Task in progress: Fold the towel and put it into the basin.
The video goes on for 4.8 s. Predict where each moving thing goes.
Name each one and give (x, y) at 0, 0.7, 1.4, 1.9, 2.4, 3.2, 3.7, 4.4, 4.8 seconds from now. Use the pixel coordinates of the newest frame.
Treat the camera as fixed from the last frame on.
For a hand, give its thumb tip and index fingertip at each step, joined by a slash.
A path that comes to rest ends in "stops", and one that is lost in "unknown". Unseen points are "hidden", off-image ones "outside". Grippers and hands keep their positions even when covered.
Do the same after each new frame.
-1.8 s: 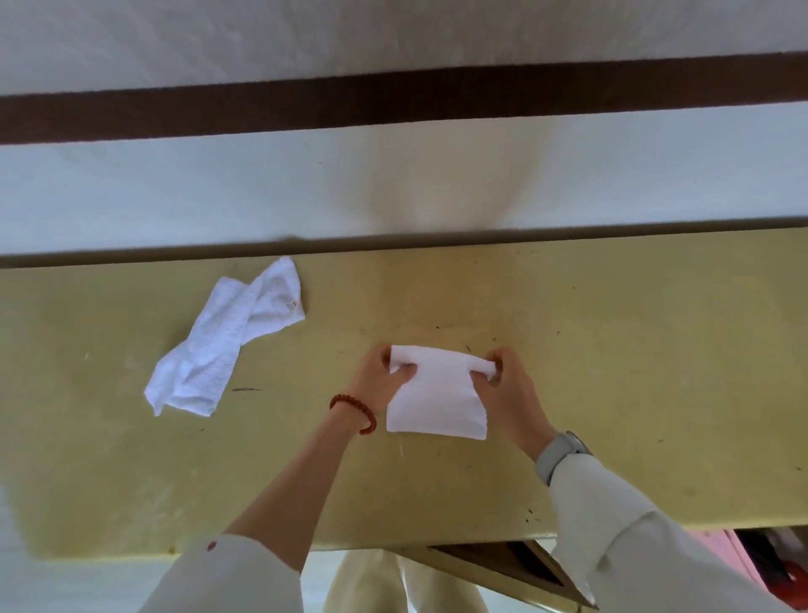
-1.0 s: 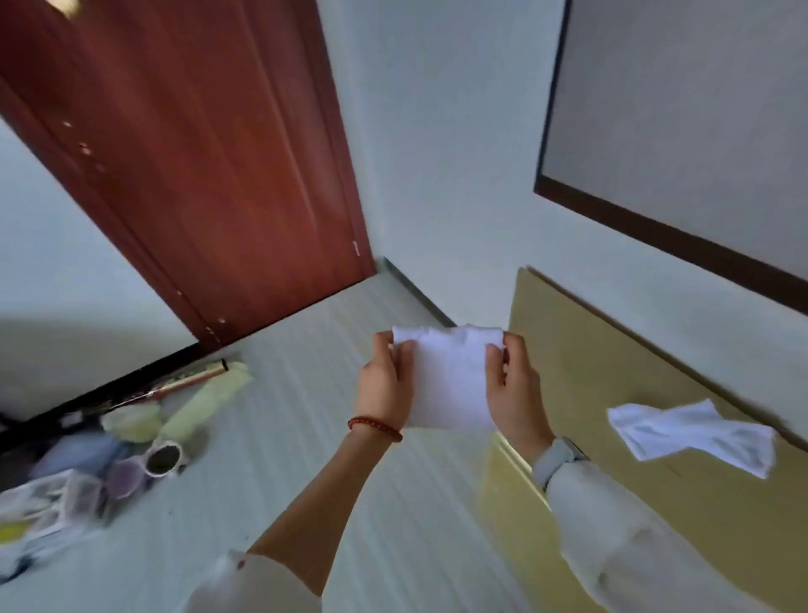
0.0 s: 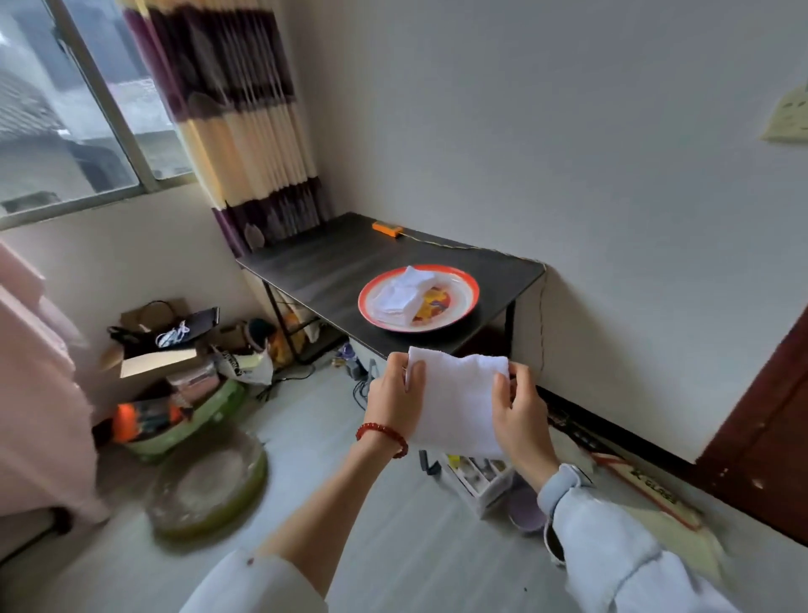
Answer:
white folded towel: (457, 402) (370, 274) (403, 258) (406, 266) (402, 262) (402, 262) hidden hidden hidden
left hand: (415, 359)/(416, 370) (362, 265)/(363, 270) (396, 260)/(399, 260) (400, 270)/(402, 269) (401, 267)/(407, 267) (438, 248)/(447, 245) (529, 384)/(558, 394) unknown
right hand: (498, 373)/(494, 376) (397, 269)/(395, 272) (422, 263)/(426, 263) (426, 270)/(430, 271) (420, 272)/(425, 268) (447, 258)/(450, 262) (523, 451)/(538, 451) unknown

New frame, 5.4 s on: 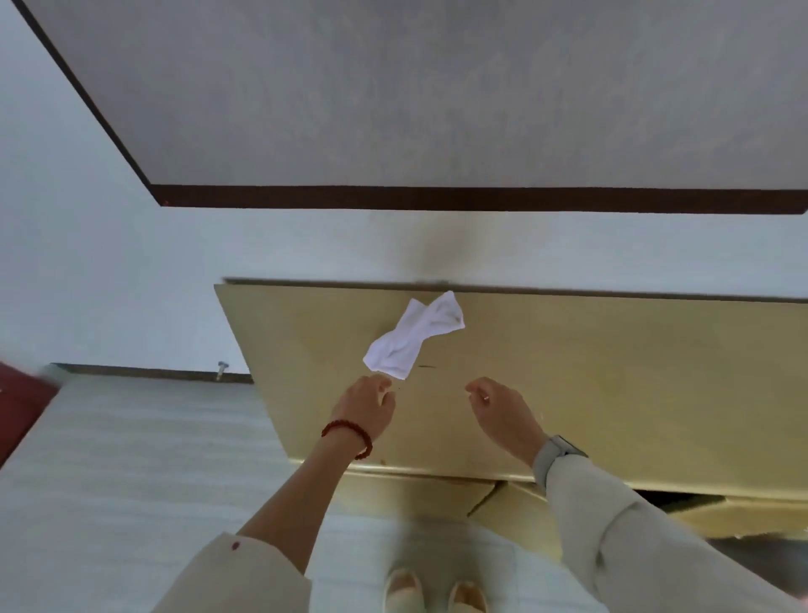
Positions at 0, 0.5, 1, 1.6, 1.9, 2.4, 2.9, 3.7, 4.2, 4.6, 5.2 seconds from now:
white towel with small label: (413, 334) (415, 332) (415, 323) (464, 244) (474, 269) (470, 369) (468, 366) stops
left hand: (388, 389)/(388, 380) (378, 363)/(373, 354) (365, 318)/(376, 313) (404, 197)/(411, 191) (403, 260)/(410, 257) (413, 380)/(414, 386) (412, 328)/(415, 330) (414, 329)/(415, 330) (432, 342)/(436, 335) (440, 332)/(439, 334) (439, 340)/(447, 336)
right hand: (475, 391)/(464, 386) (406, 365)/(403, 359) (443, 319)/(443, 325) (550, 202)/(545, 200) (552, 257)/(545, 257) (544, 367)/(538, 371) (532, 328)/(525, 328) (527, 335)/(522, 335) (487, 343)/(481, 336) (476, 337)/(477, 339) (481, 336)/(475, 332)

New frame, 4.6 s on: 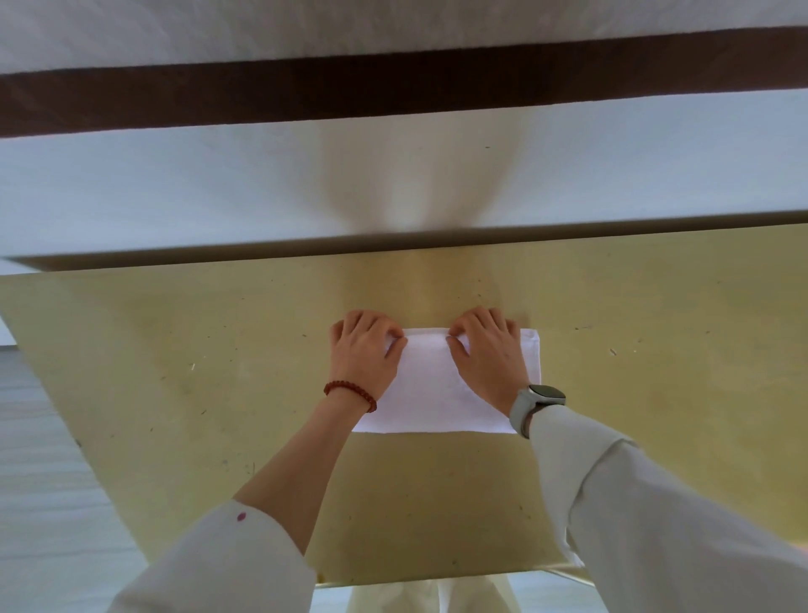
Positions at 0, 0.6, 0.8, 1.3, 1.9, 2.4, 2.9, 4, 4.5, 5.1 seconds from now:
white towel with small label: (433, 382) (436, 378) (438, 379) (443, 379) (443, 386) (450, 385) (466, 349) (458, 366) stops
left hand: (395, 334)/(394, 335) (396, 349)/(408, 334) (409, 362)/(401, 337) (400, 370)/(393, 326) (402, 388)/(384, 343) (437, 338)/(447, 259) (453, 260)/(444, 256) (408, 400)/(411, 394) (411, 409)/(413, 402) (478, 386)/(473, 362)
right hand: (456, 336)/(457, 336) (465, 342)/(453, 327) (464, 370)/(458, 338) (523, 382)/(539, 372) (525, 398)/(530, 400) (520, 321)/(510, 320) (533, 262)/(526, 263) (493, 419)/(486, 411) (500, 425)/(481, 412) (534, 346)/(524, 329)

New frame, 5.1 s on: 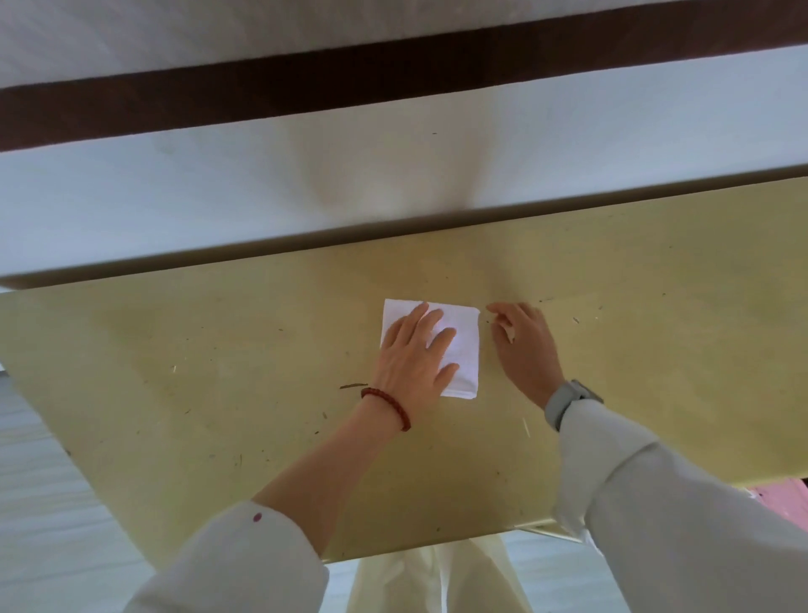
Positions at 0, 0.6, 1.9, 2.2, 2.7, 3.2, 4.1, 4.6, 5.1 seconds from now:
white towel with small label: (432, 348) (429, 350) (430, 350) (429, 349) (432, 350) (430, 351) (430, 364) (304, 405) hidden
left hand: (450, 362)/(445, 341) (455, 376)/(440, 313) (455, 379)/(441, 313) (455, 376)/(436, 311) (455, 376)/(437, 312) (439, 384)/(406, 313) (407, 336)/(401, 314) (228, 388)/(233, 406) unknown
right hand: (501, 321)/(490, 306) (470, 326)/(463, 317) (471, 314)/(472, 322) (464, 322)/(478, 332) (487, 317)/(503, 316) (470, 344)/(473, 317) (474, 343)/(480, 346) (339, 337)/(339, 347) unknown

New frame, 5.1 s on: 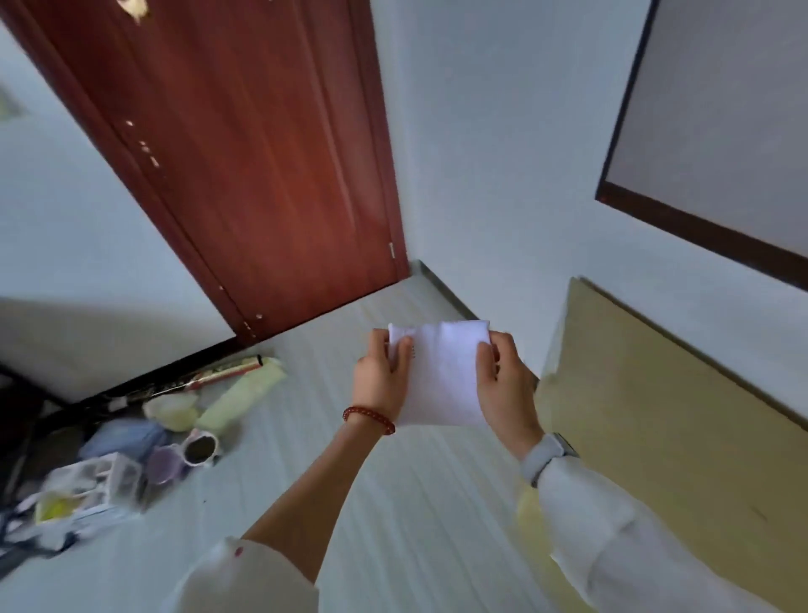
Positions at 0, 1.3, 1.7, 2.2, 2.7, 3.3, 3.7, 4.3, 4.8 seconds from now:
white towel with small label: (439, 373) outside outside outside outside outside stops
left hand: (406, 337)/(395, 353) outside outside outside outside outside outside outside outside
right hand: (482, 342)/(478, 348) outside outside outside outside outside outside outside outside

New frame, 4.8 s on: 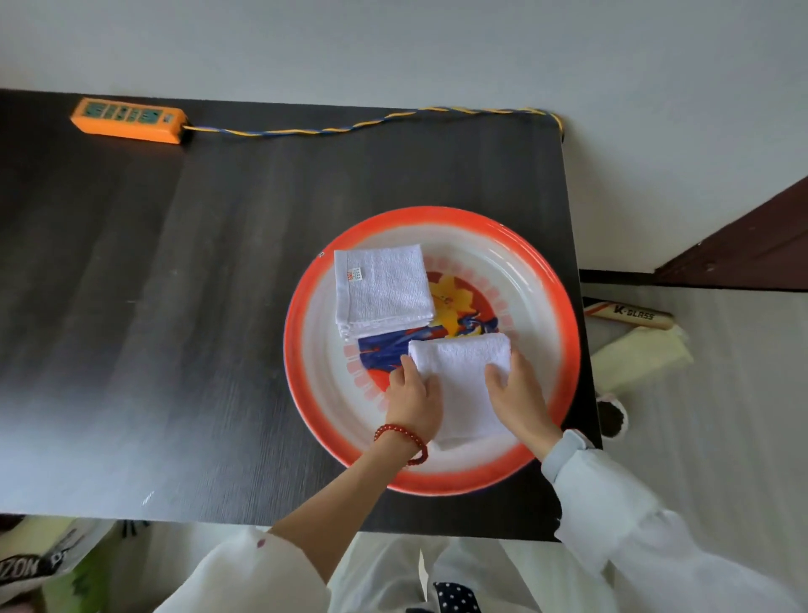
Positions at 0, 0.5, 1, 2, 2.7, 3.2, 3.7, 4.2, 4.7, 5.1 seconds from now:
white towel with small label: (383, 289) (383, 289) (384, 290) (372, 324) (372, 333) (370, 331) (365, 326) stops
stack of folded white towels: (462, 386) (503, 332) (495, 327) (480, 324) (458, 318) stops
left hand: (431, 375)/(403, 351) (472, 327)/(465, 320) (430, 257)/(424, 247) (402, 287)/(387, 269) (370, 280)/(369, 267) (366, 288)/(378, 273) (347, 288)/(341, 273) (379, 376)/(348, 324) (408, 375)/(373, 307) (425, 381)/(437, 323)
right hand: (487, 364)/(502, 334) (531, 310)/(550, 286) (520, 300)/(540, 282) (501, 291)/(518, 268) (471, 286)/(468, 268) (374, 386)/(370, 375) (378, 318)/(381, 337) (380, 280)/(383, 289) (417, 229)/(405, 226) (491, 307)/(500, 315)

